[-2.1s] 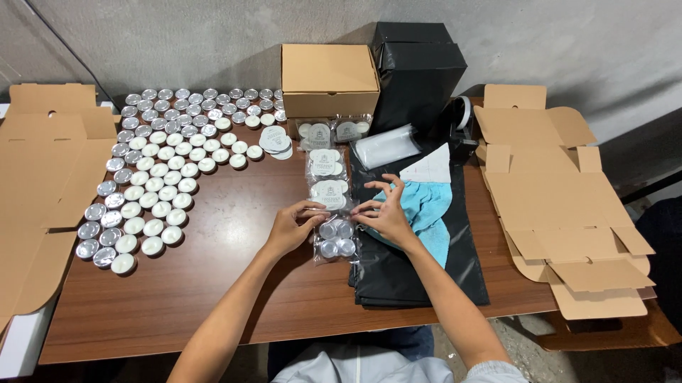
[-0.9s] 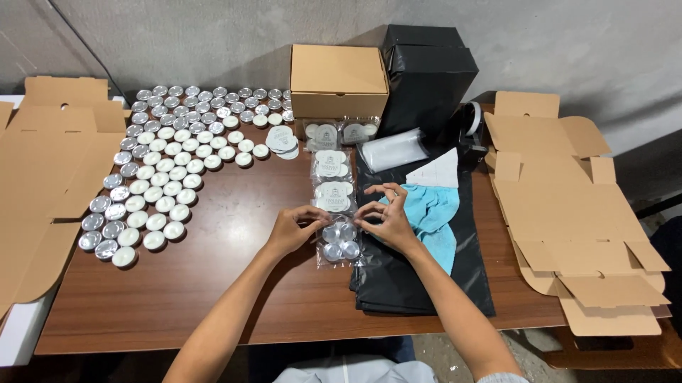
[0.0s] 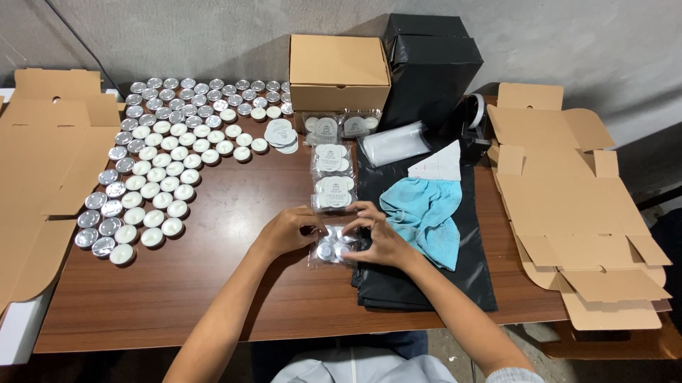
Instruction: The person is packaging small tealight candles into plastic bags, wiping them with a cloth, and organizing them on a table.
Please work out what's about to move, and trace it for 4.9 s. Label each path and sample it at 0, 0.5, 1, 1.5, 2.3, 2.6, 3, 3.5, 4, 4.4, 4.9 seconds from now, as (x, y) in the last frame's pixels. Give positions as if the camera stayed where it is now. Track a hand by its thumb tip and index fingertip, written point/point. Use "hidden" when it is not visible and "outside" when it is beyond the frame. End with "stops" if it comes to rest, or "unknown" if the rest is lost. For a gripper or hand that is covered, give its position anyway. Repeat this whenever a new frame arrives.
clear bag of tealight candles: (335, 245) (336, 243) (338, 239) (338, 237) (340, 237) (340, 235) (339, 233) (336, 236) (337, 238) (338, 260) (335, 238)
left hand: (317, 234)/(326, 231) (320, 244)/(325, 234) (327, 258)/(329, 238) (330, 258)/(328, 240) (336, 257)/(326, 243) (335, 257)/(331, 239) (331, 255)/(329, 236) (331, 253)/(336, 238) (327, 233)/(322, 215) (330, 247)/(321, 238) (328, 268)/(329, 245)
right hand: (341, 255)/(357, 219) (339, 254)/(354, 227) (347, 242)/(361, 203) (354, 237)/(354, 216) (355, 228)/(363, 207) (362, 235)/(368, 216) (361, 245)/(371, 222) (347, 250)/(344, 231) (351, 232)/(349, 214) (345, 249)/(347, 236) (345, 269)/(346, 247)

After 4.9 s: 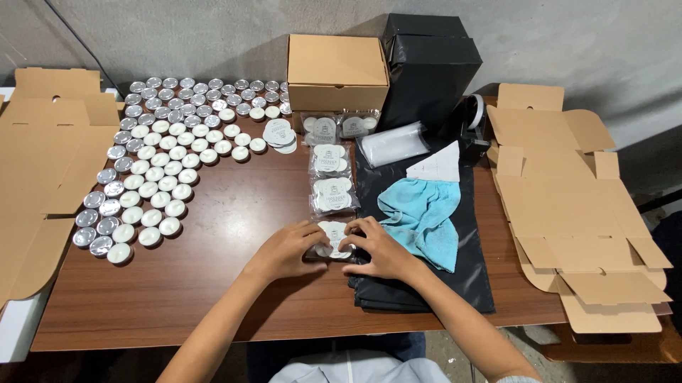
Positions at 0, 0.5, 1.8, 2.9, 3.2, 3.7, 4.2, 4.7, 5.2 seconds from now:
clear bag of tealight candles: (332, 239) (282, 226) (291, 168) stops
white tealight candle: (240, 153) (240, 153) (247, 187) (319, 255) (344, 241) (410, 195) (407, 189) stops
left hand: (325, 269)/(327, 246) (273, 251)/(280, 231) (257, 198)/(243, 198) (292, 234)/(294, 228) (293, 233)/(293, 227) (374, 232)/(376, 215) (401, 246)/(401, 211) stops
right hand: (342, 270)/(343, 248) (338, 252)/(333, 237) (346, 241)/(345, 231) (320, 264)/(320, 244) (344, 256)/(346, 237) (402, 202)/(411, 187) (396, 196)/(405, 186) stops

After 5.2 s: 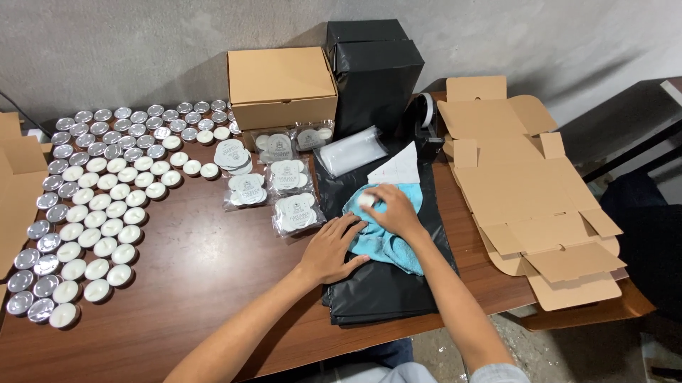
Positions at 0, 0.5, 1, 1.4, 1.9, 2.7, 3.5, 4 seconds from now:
white tealight candle: (367, 200) (364, 206) (372, 199) (373, 203) (372, 201) (374, 201) (380, 203) (369, 202)

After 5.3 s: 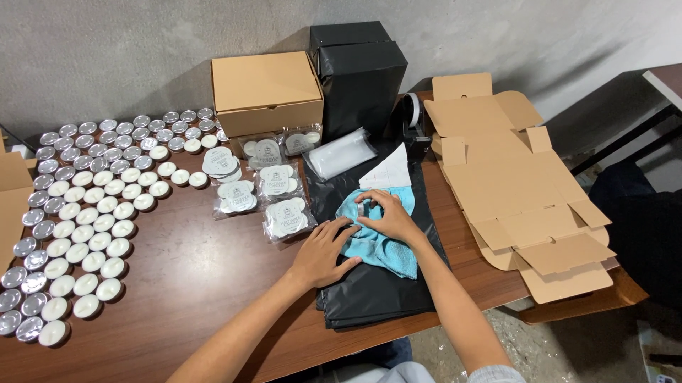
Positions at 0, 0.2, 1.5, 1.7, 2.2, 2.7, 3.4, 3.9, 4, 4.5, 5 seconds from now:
white tealight candle: (362, 210) (364, 202) (364, 200) (359, 210) (363, 208) (362, 204) (366, 201) (361, 209) (359, 207) (365, 205) (370, 195)
right hand: (356, 219)/(355, 202) (357, 213)/(355, 198) (360, 205)/(360, 191) (356, 221)/(357, 201) (355, 212)/(354, 205) (356, 212)/(361, 196) (359, 212)/(359, 193) (355, 219)/(354, 201) (356, 215)/(352, 202) (357, 213)/(361, 198) (368, 205)/(374, 176)

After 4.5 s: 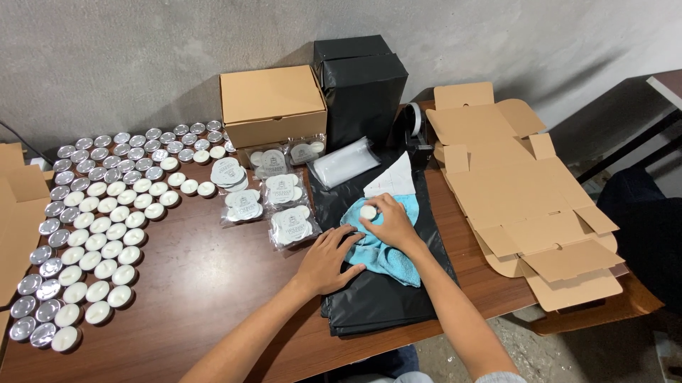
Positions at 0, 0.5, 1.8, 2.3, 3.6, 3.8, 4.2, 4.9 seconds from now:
white tealight candle: (369, 213) (373, 202) (365, 212) (368, 211) (365, 214) (364, 216) (366, 211) (338, 237)
left hand: (365, 265)/(362, 237) (366, 265)/(362, 236) (365, 265)/(363, 237) (366, 265)/(362, 237) (366, 266)/(363, 236) (365, 265)/(362, 236) (345, 248)/(343, 228) (305, 268)/(303, 243)
right hand: (361, 220)/(365, 206) (372, 212)/(377, 184) (360, 219)/(360, 203) (359, 221)/(360, 202) (364, 222)/(367, 197) (361, 226)/(361, 201) (364, 220)/(368, 197) (339, 250)/(339, 214)

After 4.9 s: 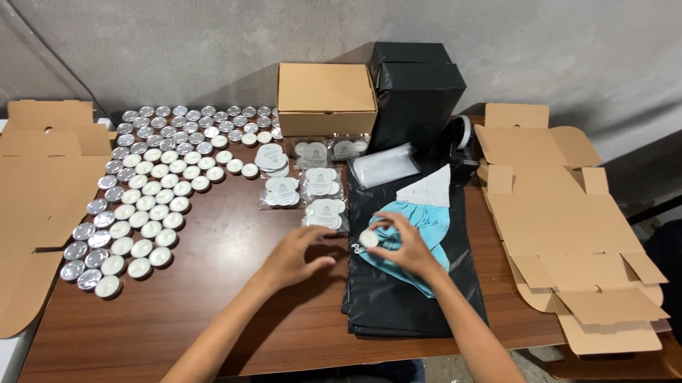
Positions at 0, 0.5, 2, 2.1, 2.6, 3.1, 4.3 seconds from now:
white tealight candle: (369, 238) (340, 255) (295, 268) stops
left hand: (333, 262)/(334, 238) (338, 268)/(342, 245) (297, 283)/(299, 248) stops
right hand: (368, 251)/(373, 215) (346, 277)/(350, 230) (413, 150)/(410, 147) (411, 151)/(409, 143) (409, 152)/(411, 144) (418, 145)/(417, 139) (418, 151)/(421, 146)

